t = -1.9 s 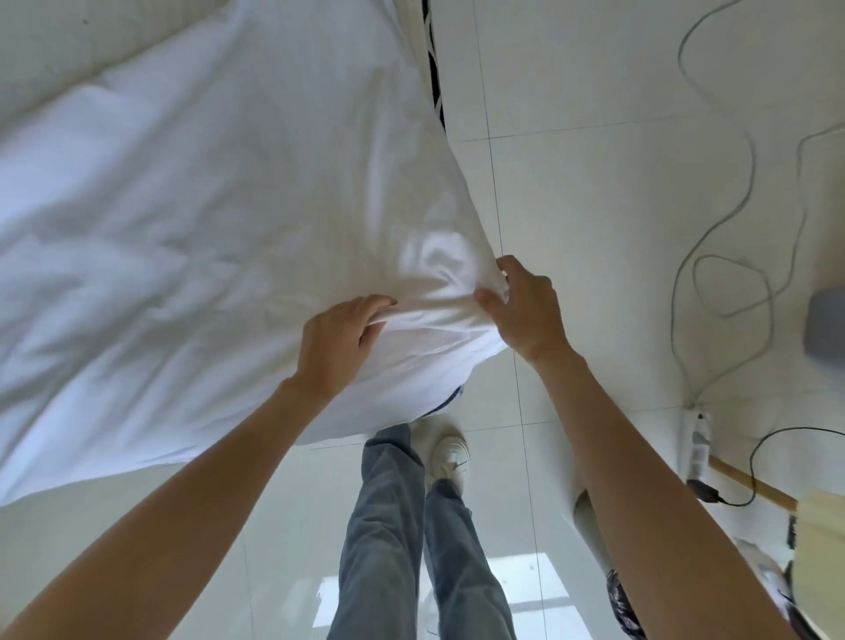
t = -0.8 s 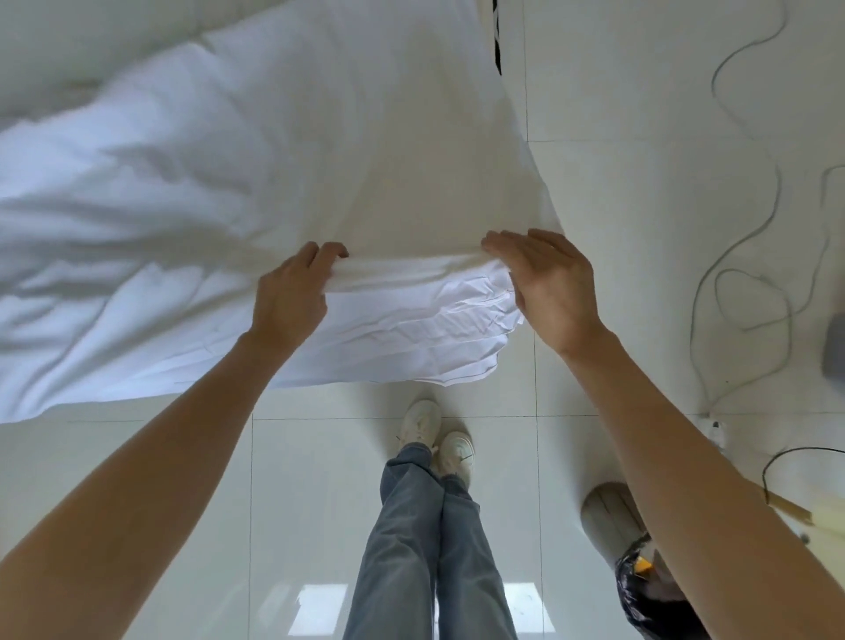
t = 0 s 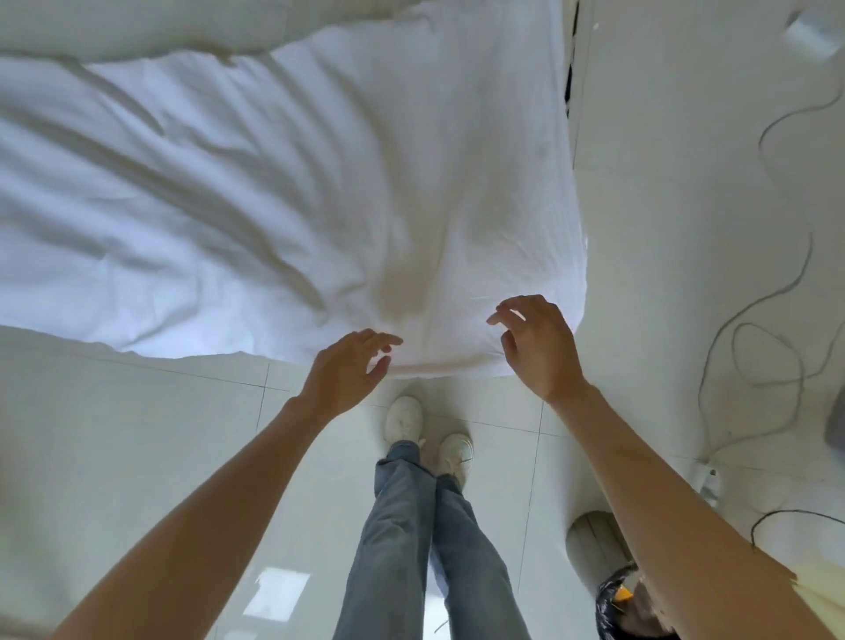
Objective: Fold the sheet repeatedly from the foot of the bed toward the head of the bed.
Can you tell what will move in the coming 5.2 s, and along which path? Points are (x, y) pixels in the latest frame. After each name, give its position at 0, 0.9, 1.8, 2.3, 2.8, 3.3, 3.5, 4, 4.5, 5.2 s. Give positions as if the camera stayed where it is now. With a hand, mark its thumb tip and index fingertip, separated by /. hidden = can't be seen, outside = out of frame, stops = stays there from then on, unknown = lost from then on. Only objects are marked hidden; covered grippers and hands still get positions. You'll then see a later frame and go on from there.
white sheet: (297, 205) (297, 205) (149, 216) outside outside outside outside outside outside outside
left hand: (387, 354)/(400, 339) outside outside outside outside outside outside outside outside outside
right hand: (514, 331)/(495, 324) outside outside outside outside outside outside outside outside outside

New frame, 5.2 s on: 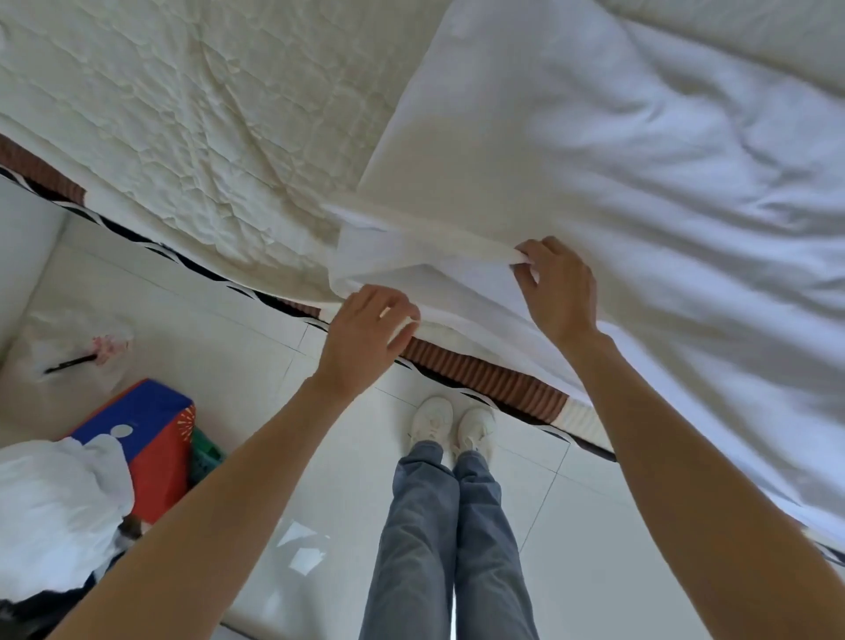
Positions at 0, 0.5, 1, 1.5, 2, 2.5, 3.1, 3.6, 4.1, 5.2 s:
white sheet: (640, 218) (631, 231) (664, 258) (689, 285) (689, 285) (647, 248) (613, 236) (555, 203) (592, 244) outside
left hand: (411, 317)/(410, 312) (396, 327)/(413, 337) (445, 355)/(447, 337) (665, 236)/(671, 233) (723, 78)/(723, 46) (682, 25)/(676, 27) (517, 43)/(498, 17) outside (432, 146)/(410, 123) outside
right hand: (520, 260)/(518, 249) (478, 289)/(470, 276) (550, 368)/(563, 334) (840, 282)/(821, 270) outside outside (660, 36)/(647, 23) outside/(603, 6) (536, 100)/(511, 61) outside

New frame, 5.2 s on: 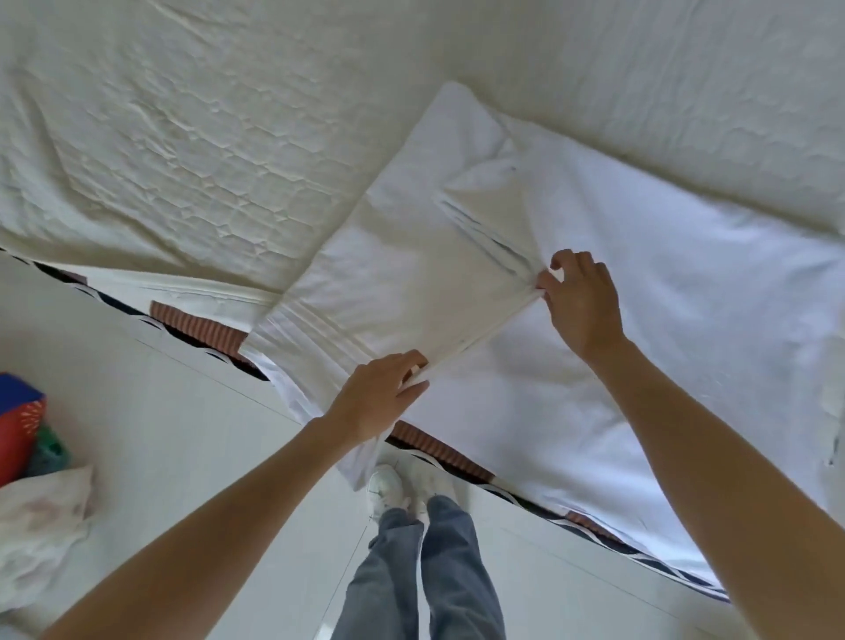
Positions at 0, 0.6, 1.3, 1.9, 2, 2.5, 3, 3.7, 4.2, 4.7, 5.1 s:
white sheet: (528, 317) (581, 347) (606, 355) (614, 351) (630, 362) (638, 377) (587, 360) (599, 342) (594, 338) (568, 332) (595, 328)
left hand: (428, 376)/(427, 365) (586, 469)/(576, 461) (711, 502)/(707, 503) (814, 530)/(783, 510) (814, 499)/(784, 475) (782, 417)/(731, 395) (796, 305)/(783, 279) (765, 215)/(759, 207) (835, 316)/(778, 282) (840, 381)/(757, 343) (780, 419)/(763, 361)
right hand: (558, 290)/(550, 283) (693, 372)/(662, 372) (792, 359)/(760, 357) outside outside (844, 291)/outside (834, 267)/(834, 254) (826, 231)/(820, 236) (825, 227)/(818, 206) (797, 303)/(782, 313) outside/(815, 291)

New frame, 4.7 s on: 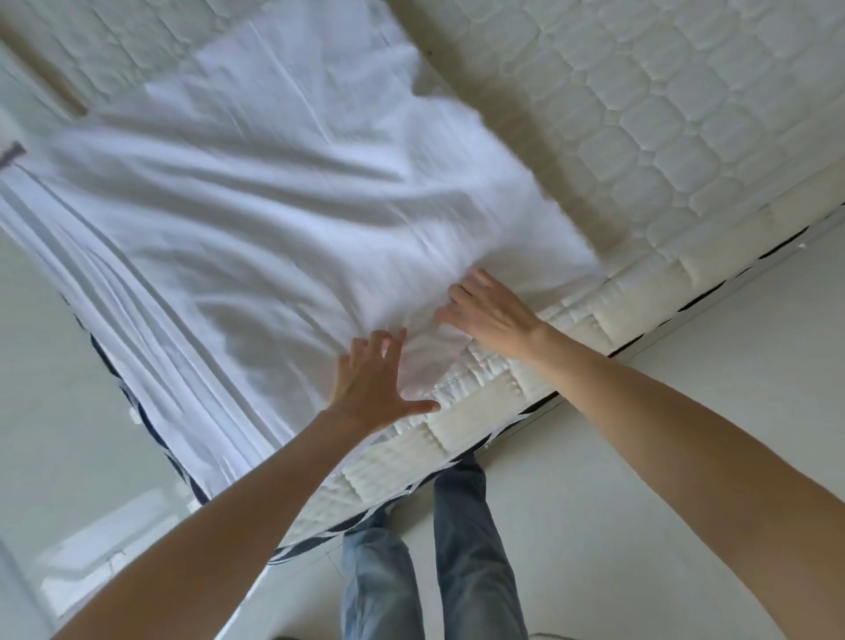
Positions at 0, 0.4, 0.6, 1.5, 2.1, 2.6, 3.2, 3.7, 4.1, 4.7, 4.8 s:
white sheet: (297, 238) (276, 242) (261, 243) (181, 212) (220, 197) (241, 204) (228, 178) (235, 197) (352, 123) (379, 115) (371, 107)
left hand: (438, 405)/(402, 325) (334, 398)/(348, 329) (294, 411)/(297, 375) (89, 278)/(99, 245) (167, 132)/(161, 94) (246, 114)/(226, 112) (257, 93)/(238, 45) (377, 232)/(371, 145) (484, 182)/(494, 106) (306, 234)/(299, 190) (244, 209)/(228, 171)
right hand: (483, 313)/(459, 314) (465, 270)/(435, 278) (455, 270)/(415, 276) (398, 88)/(368, 96) (305, 40)/outside (398, 75)/(428, 68) (423, 68)/(445, 74) (428, 88)/(452, 85) (588, 35)/(607, 32) (363, 187)/(354, 152) (318, 213)/(320, 167)

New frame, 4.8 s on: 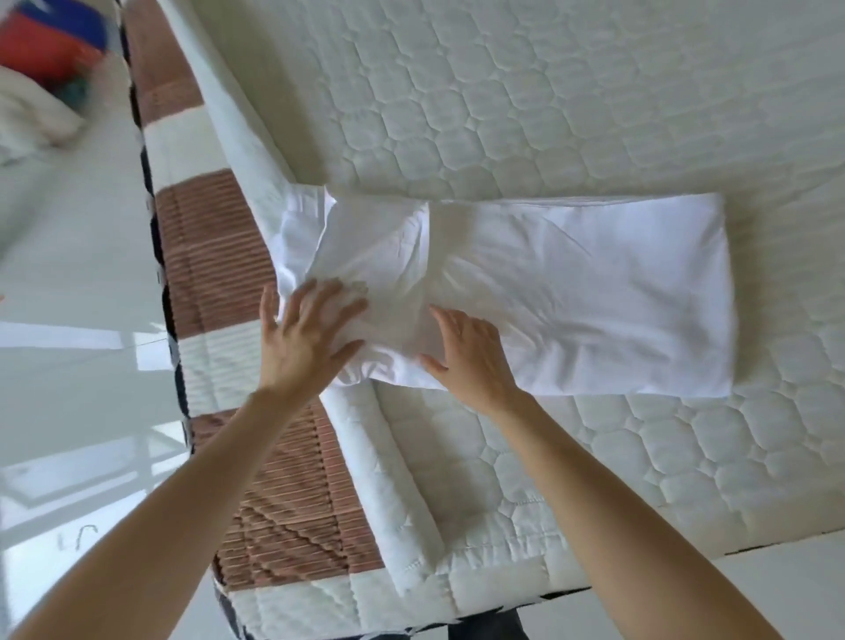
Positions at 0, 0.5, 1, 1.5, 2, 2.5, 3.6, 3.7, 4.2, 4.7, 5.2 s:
white sheet: (502, 290) (451, 296) (430, 318) (429, 312) (436, 298) (423, 291) (451, 284) (450, 283) (410, 276) (434, 296) (430, 293)
quilted cream mattress pad: (594, 158) (459, 171) (469, 191) (427, 155) stops
left hand: (361, 339)/(360, 302) (310, 402)/(324, 401) (222, 470)/(249, 465) (278, 387)/(269, 337) (278, 344)/(267, 316) (293, 306)/(299, 289) (239, 189)/(264, 213) (288, 261)/(277, 260) (272, 341)/(276, 344) (282, 370)/(269, 363) (298, 331)/(272, 319)
right hand: (420, 358)/(436, 315) (282, 316)/(293, 294) (353, 346)/(339, 323) (300, 343)/(310, 305) (329, 283)/(339, 228) (381, 286)/(348, 282) (310, 197)/(322, 176) (306, 217)/(321, 195) (343, 210)/(343, 191) (301, 299)/(319, 246) (287, 263)/(300, 232)

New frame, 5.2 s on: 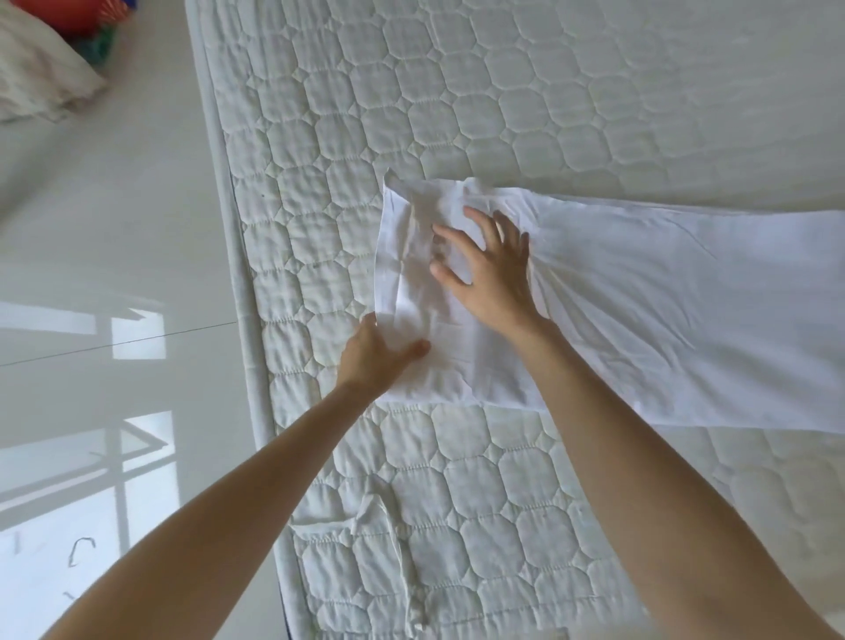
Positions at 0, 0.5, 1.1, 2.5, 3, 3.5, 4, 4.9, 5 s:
white sheet: (607, 310) (830, 303) (825, 318) (801, 321) (817, 366) (829, 356) outside outside (840, 272)
left hand: (429, 341)/(386, 324) outside (766, 346)/(710, 263) (687, 227)/(674, 204) (662, 420)/(662, 361) (668, 390)/(679, 354) (814, 242)/(757, 285) outside outside
right hand: (429, 260)/(438, 225) (833, 244)/outside outside (677, 432)/(719, 352) outside/(794, 426) outside outside outside outside

